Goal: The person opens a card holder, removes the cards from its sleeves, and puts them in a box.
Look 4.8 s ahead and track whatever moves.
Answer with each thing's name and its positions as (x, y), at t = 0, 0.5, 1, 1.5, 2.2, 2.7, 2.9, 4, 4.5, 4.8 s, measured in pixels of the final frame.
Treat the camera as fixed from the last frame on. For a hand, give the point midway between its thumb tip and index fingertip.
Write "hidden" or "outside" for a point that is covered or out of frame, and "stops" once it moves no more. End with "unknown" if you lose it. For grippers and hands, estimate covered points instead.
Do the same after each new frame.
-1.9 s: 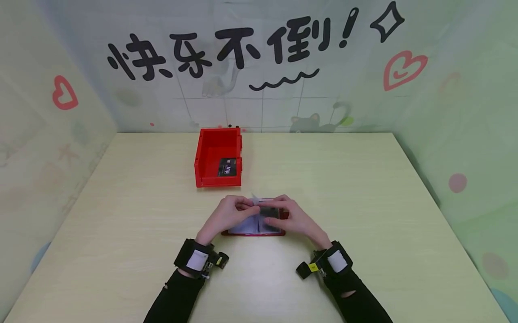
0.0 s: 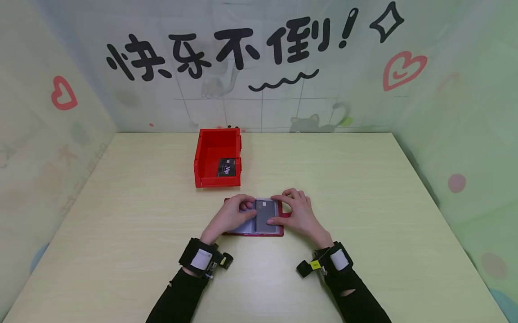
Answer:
plain black chip card: (265, 216) (265, 216) (265, 216) (262, 216) (256, 215) (248, 214) (243, 212) (220, 168) (222, 163) (226, 165)
left hand: (253, 205) (253, 205) (253, 205) (254, 205) (248, 205) (241, 204) (237, 201) (212, 164) (220, 161) (222, 168)

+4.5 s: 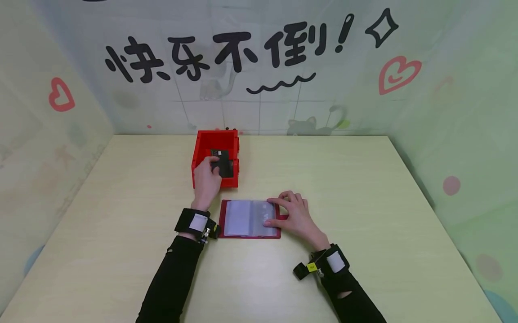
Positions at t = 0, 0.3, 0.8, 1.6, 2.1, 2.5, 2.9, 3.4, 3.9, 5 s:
left hand: (218, 163) (220, 169) (225, 178) (247, 206) (252, 203) (251, 201) (254, 200) (253, 198) (239, 197) (250, 209)

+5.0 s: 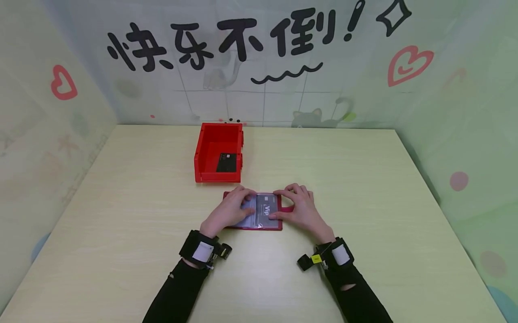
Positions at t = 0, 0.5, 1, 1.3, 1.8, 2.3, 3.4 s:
black VIP card: (266, 210) (266, 210) (265, 210) (265, 209) (260, 210) (256, 209) (222, 163)
left hand: (253, 202) (253, 201) (254, 198) (254, 198) (254, 198) (249, 198) (214, 156)

